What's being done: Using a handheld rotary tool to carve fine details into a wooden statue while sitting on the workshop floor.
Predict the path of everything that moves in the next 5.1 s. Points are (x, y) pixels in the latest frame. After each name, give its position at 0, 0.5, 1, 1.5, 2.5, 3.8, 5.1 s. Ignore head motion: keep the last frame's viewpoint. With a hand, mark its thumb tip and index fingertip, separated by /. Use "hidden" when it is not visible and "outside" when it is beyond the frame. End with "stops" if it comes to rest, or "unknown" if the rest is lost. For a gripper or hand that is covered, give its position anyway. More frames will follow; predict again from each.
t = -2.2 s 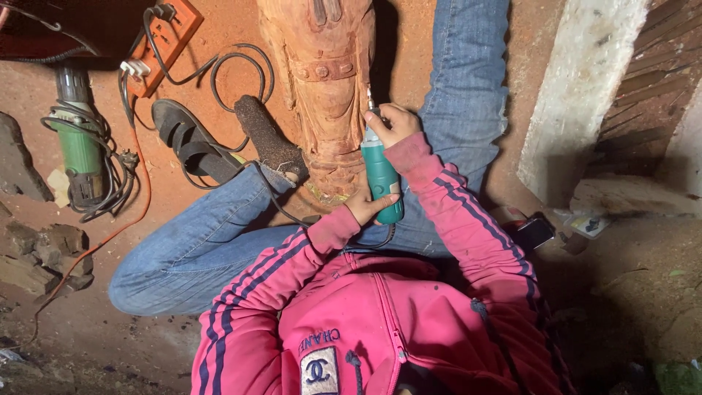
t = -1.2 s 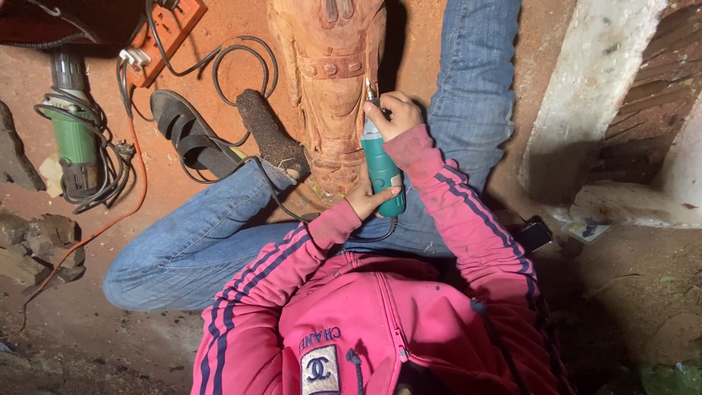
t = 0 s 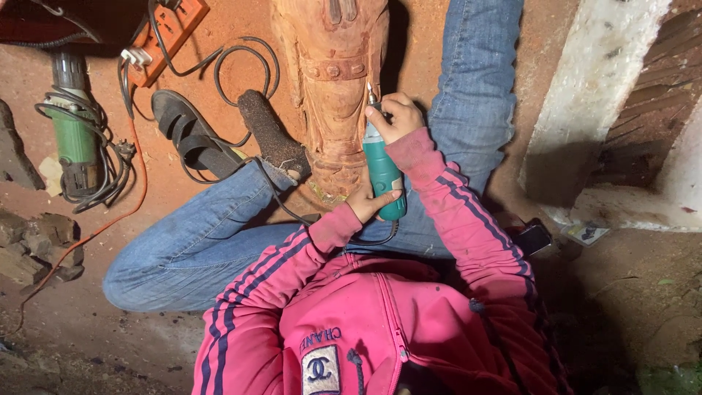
teal rotary carving tool: (382, 168) (381, 167) (383, 164) (382, 164) (378, 163) (376, 162) (366, 174)
left hand: (404, 193)/(384, 169) (408, 195)/(385, 165) (411, 191)/(389, 162) (405, 190)/(387, 164) (397, 189)/(380, 165) (389, 187)/(371, 160) (378, 210)/(362, 183)
right hand: (367, 111)/(379, 123) (366, 109)/(379, 121) (366, 106)/(382, 118) (366, 104)/(381, 115) (367, 101)/(382, 116) (376, 100)/(389, 120) (376, 114)/(382, 137)

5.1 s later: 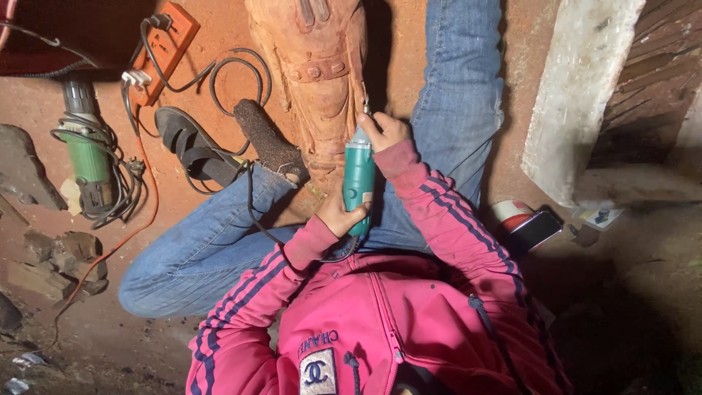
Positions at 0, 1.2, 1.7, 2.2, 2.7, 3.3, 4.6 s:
teal rotary carving tool: (358, 176) (399, 168) (399, 172) (376, 188) (376, 191) (332, 193) (338, 188)
left hand: (373, 209)/(356, 184) (420, 192)/(416, 165) (431, 197)/(410, 180) (396, 214)/(380, 189) (394, 216)/(381, 198) (327, 219)/(324, 201) (353, 199)/(359, 199)
right hand: (360, 115)/(370, 137) (367, 131)/(387, 140) (366, 137)/(386, 148) (352, 133)/(367, 145) (352, 134)/(368, 148) (347, 135)/(343, 135) (339, 141)/(322, 151)

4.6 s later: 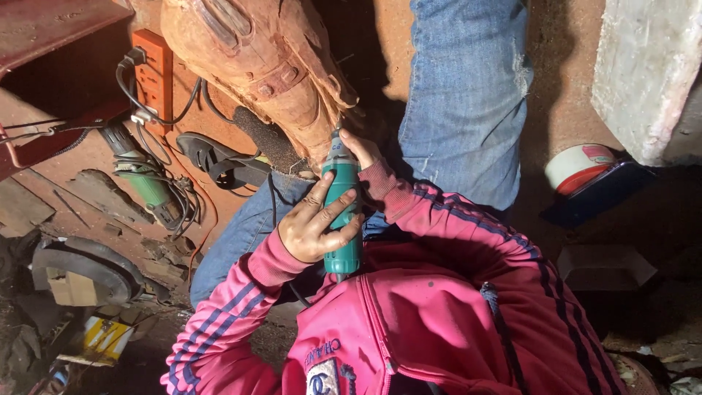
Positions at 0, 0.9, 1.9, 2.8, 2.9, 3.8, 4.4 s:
teal rotary carving tool: (341, 201) (326, 207) (336, 233) (344, 252) (342, 252) (366, 201) (372, 180)
left hand: (348, 226)/(359, 220) (324, 239)/(337, 233) (328, 267)/(345, 261) (319, 295)/(338, 280) (321, 296)/(336, 280) (361, 245)/(364, 237) (364, 223)/(361, 220)
right hand: (338, 135)/(328, 145) (332, 143)/(326, 159) (349, 169)/(347, 181) (351, 177)/(353, 180) (352, 190)/(349, 183) (349, 124)/(350, 147) (360, 102)/(358, 129)

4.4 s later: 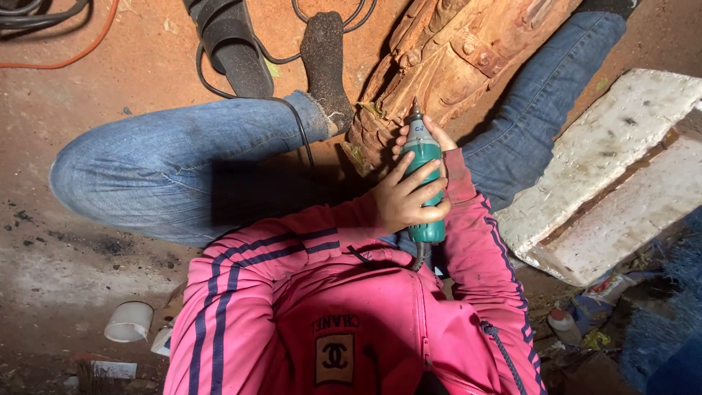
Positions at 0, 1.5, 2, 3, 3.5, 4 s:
left hand: (449, 203)/(445, 200) (441, 194)/(441, 188) (442, 195)/(439, 191) (437, 198)/(437, 193) (435, 199)/(440, 194) (431, 204)/(438, 200)

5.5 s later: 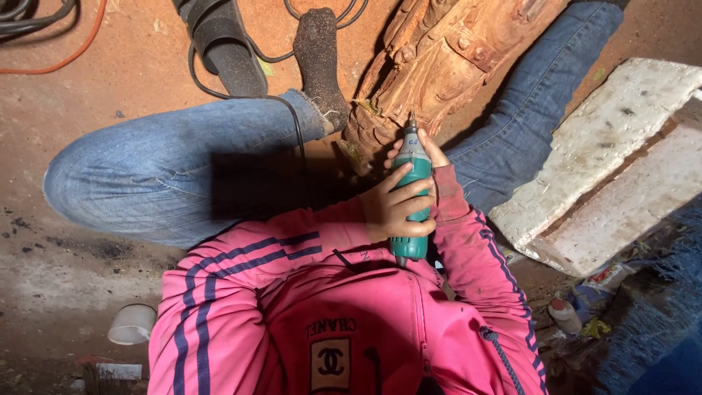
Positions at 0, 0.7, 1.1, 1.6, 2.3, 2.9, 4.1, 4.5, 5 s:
teal rotary carving tool: (411, 192) (423, 183) (423, 182) (421, 181) (414, 195) (392, 197) (397, 192) (393, 189) (387, 187)
left hand: (432, 216)/(432, 220) (448, 210)/(452, 211) (444, 204)/(453, 208) (443, 207)/(452, 208) (436, 220)/(442, 221) (412, 224)/(417, 226) (413, 218)/(420, 221) (409, 215)/(415, 218) (403, 213)/(409, 214)
right hand: (423, 130)/(399, 143) (423, 120)/(399, 140) (420, 120)/(397, 140) (421, 120)/(398, 140) (409, 137)/(389, 155) (398, 135)/(374, 150) (404, 131)/(385, 150) (399, 130)/(380, 150) (369, 133)/(370, 135)

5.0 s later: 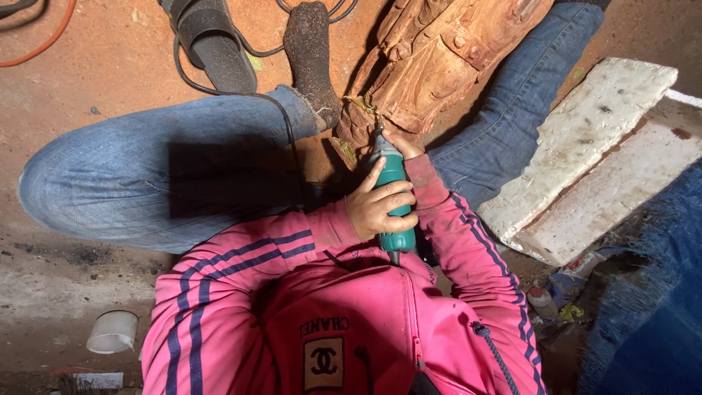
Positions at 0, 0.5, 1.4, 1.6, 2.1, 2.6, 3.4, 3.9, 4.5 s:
teal rotary carving tool: (392, 190) (395, 191) (397, 194) (397, 195) (399, 197) (399, 196) (401, 201) (431, 199) (432, 197)
left hand: (410, 218)/(415, 219) (410, 218)/(419, 218) (411, 222)/(422, 224) (412, 221)/(423, 224) (414, 220)/(423, 225) (417, 225)/(421, 227) (422, 229)/(423, 231) (472, 235)/(476, 232) (471, 222)/(477, 225)
right hand: (374, 134)/(373, 136) (392, 130)/(375, 135) (403, 132)/(377, 140) (404, 131)/(379, 140) (404, 131)/(381, 140) (403, 133)/(383, 142) (404, 143)/(385, 157) (408, 152)/(399, 154) (407, 140)/(411, 155)

